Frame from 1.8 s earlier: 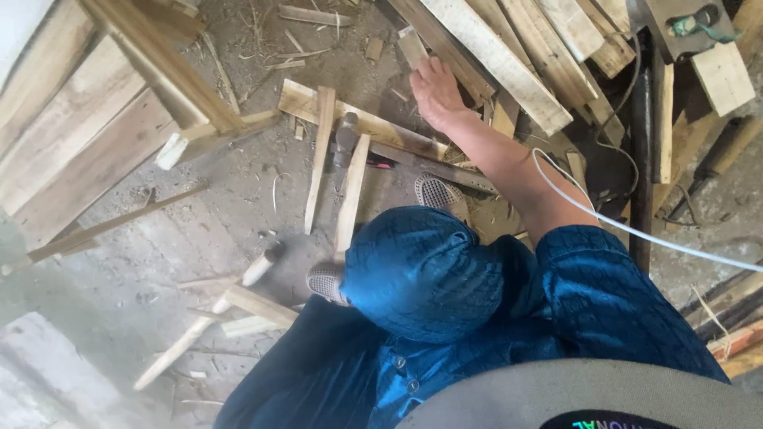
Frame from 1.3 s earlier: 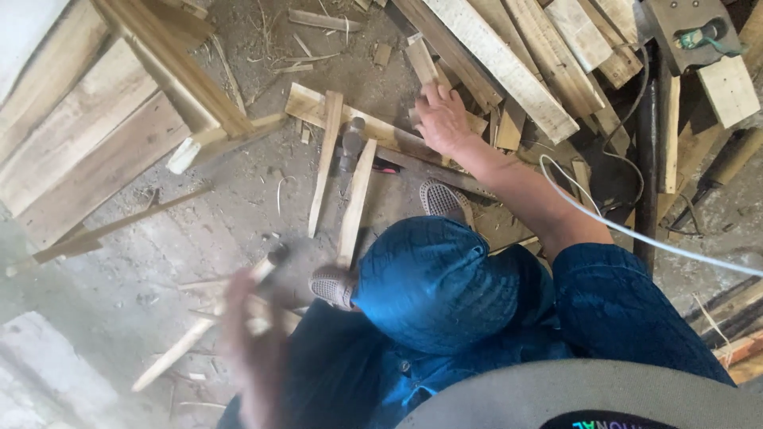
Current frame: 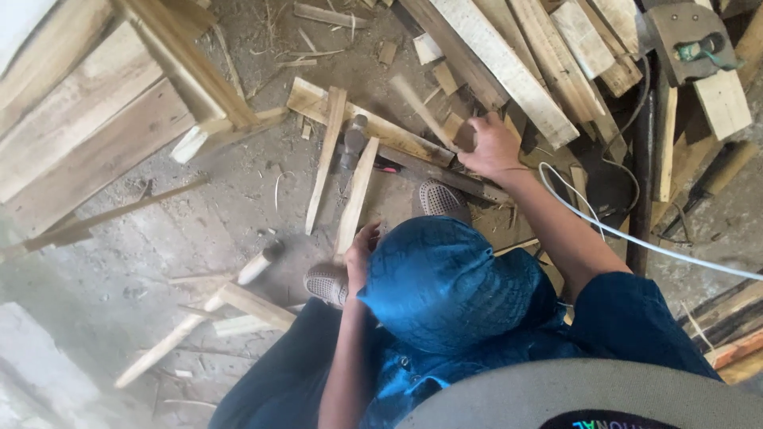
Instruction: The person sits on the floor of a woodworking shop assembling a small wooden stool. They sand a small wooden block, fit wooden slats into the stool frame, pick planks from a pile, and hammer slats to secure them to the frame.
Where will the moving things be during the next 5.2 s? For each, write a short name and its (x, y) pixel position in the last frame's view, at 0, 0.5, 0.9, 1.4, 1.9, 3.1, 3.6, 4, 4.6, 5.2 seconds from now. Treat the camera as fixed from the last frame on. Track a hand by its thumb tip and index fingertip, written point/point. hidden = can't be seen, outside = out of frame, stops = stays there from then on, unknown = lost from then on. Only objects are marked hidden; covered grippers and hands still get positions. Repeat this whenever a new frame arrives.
wide pale wooden plank: (370, 125) (370, 125) (370, 125) (361, 106) (370, 96) (233, 130) (228, 256) (197, 331) (219, 287) (241, 282)
dark-handled hammer: (417, 166) (417, 166) (417, 166) (417, 166) (417, 166) (417, 166) (417, 166) (417, 166) (385, 129) (384, 118)
tapered pale wooden slat: (358, 195) (358, 195) (353, 185) (326, 203) (342, 200) (345, 221) stops
short narrow wood offcut: (423, 113) (397, 82) stops
left hand: (388, 237)/(379, 221) (367, 224)/(343, 210) (369, 217)/(350, 206) (366, 213)/(361, 215) (379, 214)/(365, 214) (272, 178)/(259, 158) (100, 362)/(89, 344) (143, 384)/(145, 362) (212, 337)/(216, 333) (244, 333)/(246, 312)
right hand: (457, 153)/(471, 124) (471, 140)/(479, 108) (419, 175)/(417, 138) (416, 140)/(420, 124) (411, 130)/(421, 116) (378, 223)/(367, 201) (370, 203)/(363, 193) (361, 174)/(360, 150) (396, 158)/(380, 130) (383, 132)/(354, 132)

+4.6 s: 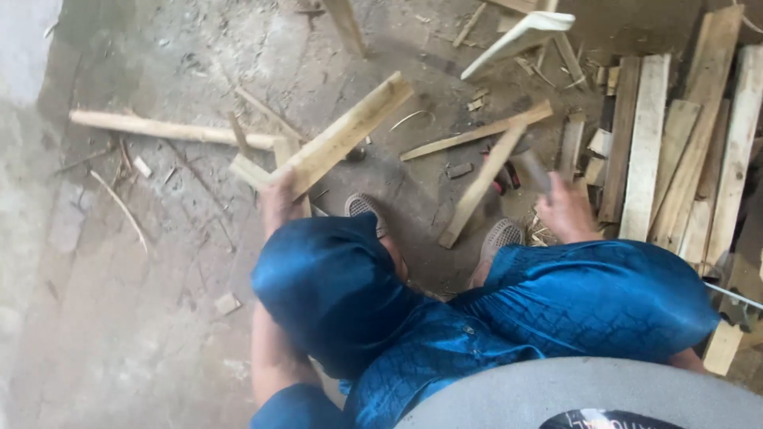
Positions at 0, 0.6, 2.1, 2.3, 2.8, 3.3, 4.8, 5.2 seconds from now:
wide pale wooden plank: (340, 138) (336, 151) (358, 153) (364, 151) (365, 151) (365, 152) (354, 155) (342, 162)
dark-handled hammer: (540, 179) (611, 176) (387, 180) (388, 183) (394, 176) (387, 173) (408, 186) (418, 178)
left hand: (297, 165)/(284, 164) (285, 189)/(293, 176) (302, 184)/(301, 195) (308, 183)/(306, 195) (306, 184)/(303, 194) (306, 185)/(304, 194) (293, 184)/(289, 192) (281, 195)/(277, 199)
right hand: (541, 201)/(546, 176) (614, 182)/(606, 164) (370, 186)/(373, 176) (374, 189)/(376, 179) (384, 181)/(386, 173) (378, 183)/(382, 178) (386, 182)/(392, 182) (396, 169)/(402, 176)

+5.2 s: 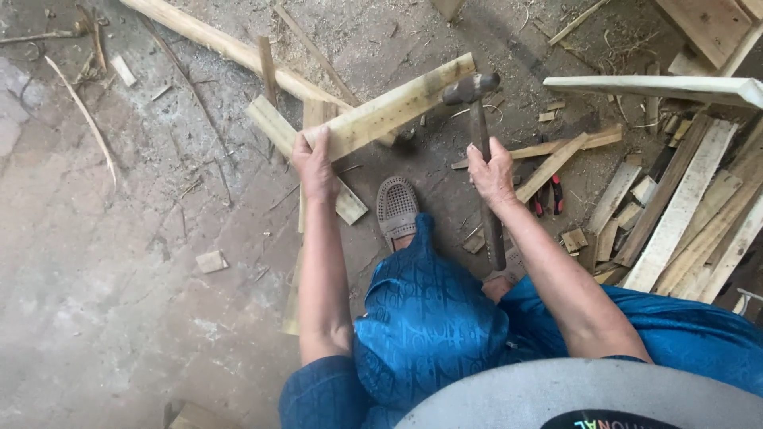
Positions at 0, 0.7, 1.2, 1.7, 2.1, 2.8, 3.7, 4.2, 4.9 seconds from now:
wide pale wooden plank: (389, 110) (415, 92) stops
dark-handled hammer: (485, 164) (482, 166) (482, 158) (482, 160) (478, 161) (476, 158) (477, 190) stops
short tan wooden plank: (312, 131) (317, 145) (305, 142) (289, 154) (285, 156) (279, 141) stops
greenish plank with dark end: (296, 150) (296, 150) (296, 150) (296, 150) (296, 150) (283, 161) hidden outside outside
left hand: (325, 127)/(318, 129) (343, 158)/(310, 149) (310, 163)/(297, 168) (294, 163)/(285, 169) (296, 168)/(276, 170) (323, 168)/(304, 155) (567, 131)/(563, 106) outside outside
right hand: (470, 147)/(473, 158) (468, 160)/(473, 168) (469, 168)/(483, 169) (469, 172)/(483, 170) (467, 170)/(484, 176) (477, 159)/(486, 170) (688, 165)/(685, 142) outside outside

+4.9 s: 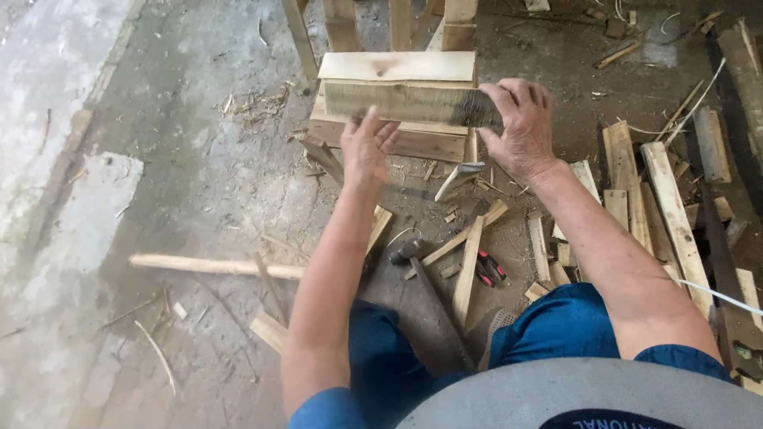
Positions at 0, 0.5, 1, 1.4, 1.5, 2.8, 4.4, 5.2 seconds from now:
greenish plank with dark end: (411, 105) (414, 115) (399, 48) outside outside outside outside outside
left hand: (371, 106)/(369, 107) (343, 104)/(340, 111) (314, 35)/(301, 44) outside outside outside outside outside/(379, 2)
right hand: (483, 124)/(485, 85) (490, 115)/(521, 77) (499, 45)/(499, 35) outside outside outside outside outside

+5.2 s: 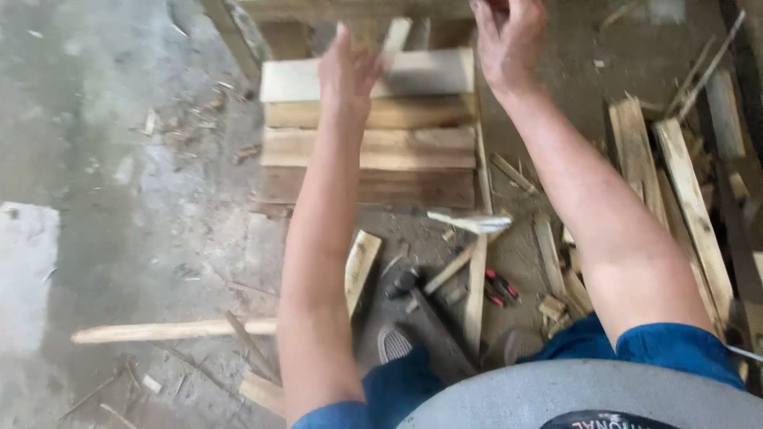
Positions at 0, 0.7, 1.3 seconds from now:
greenish plank with dark end: (364, 7) (307, 172) (257, 316)
left hand: (335, 32)/(353, 35) (284, 168)/(256, 130) (220, 309)/(232, 289)
right hand: (473, 3)/outside (492, 152)/(494, 162) (524, 299)/(527, 289)

